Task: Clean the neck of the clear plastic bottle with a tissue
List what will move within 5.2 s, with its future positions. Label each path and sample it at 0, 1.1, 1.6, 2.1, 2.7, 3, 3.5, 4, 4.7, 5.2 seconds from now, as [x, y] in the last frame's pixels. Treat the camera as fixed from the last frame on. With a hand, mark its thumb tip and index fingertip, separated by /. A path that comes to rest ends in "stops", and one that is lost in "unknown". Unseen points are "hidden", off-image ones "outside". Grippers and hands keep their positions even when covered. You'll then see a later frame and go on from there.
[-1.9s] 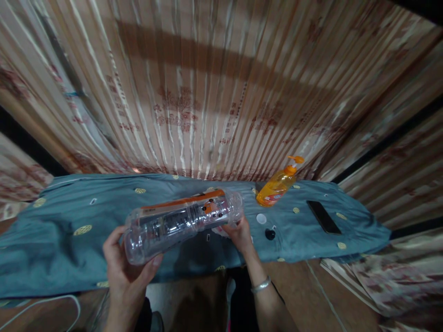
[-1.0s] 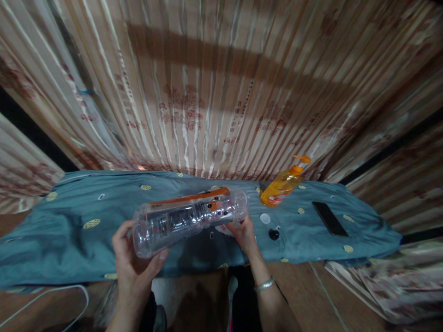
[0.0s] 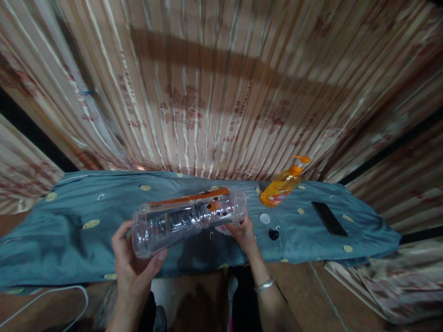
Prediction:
left hand: [167, 246]/[133, 222] [165, 243]/[133, 221] [167, 242]/[134, 222] [167, 242]/[134, 221] [166, 245]/[136, 221] [166, 245]/[135, 221] [167, 242]/[136, 222] [167, 243]/[135, 221] [167, 243]/[135, 223] [166, 245]/[144, 227]

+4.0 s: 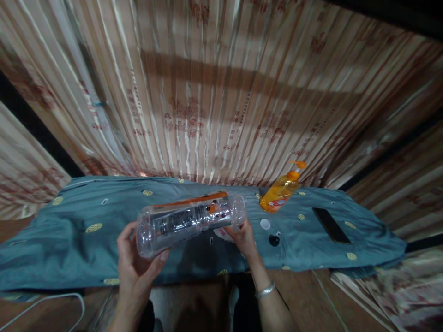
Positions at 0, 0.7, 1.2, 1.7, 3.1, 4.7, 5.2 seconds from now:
left hand: [169, 244]/[139, 223] [169, 244]/[139, 225] [168, 245]/[147, 229] [167, 244]/[146, 229] [162, 248]/[141, 228] [163, 246]/[143, 227] [162, 250]/[141, 228]

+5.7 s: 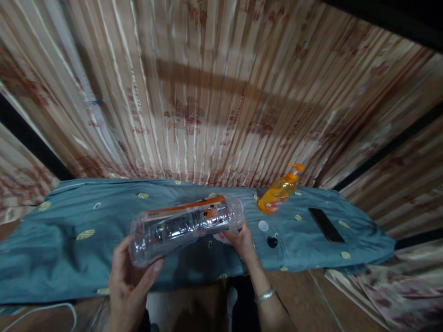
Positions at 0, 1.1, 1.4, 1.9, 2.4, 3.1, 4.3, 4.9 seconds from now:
left hand: [158, 258]/[136, 235] [167, 258]/[140, 235] [166, 252]/[139, 234] [165, 256]/[138, 235] [167, 253]/[138, 235] [166, 252]/[138, 234] [168, 253]/[138, 235] [170, 254]/[134, 227]

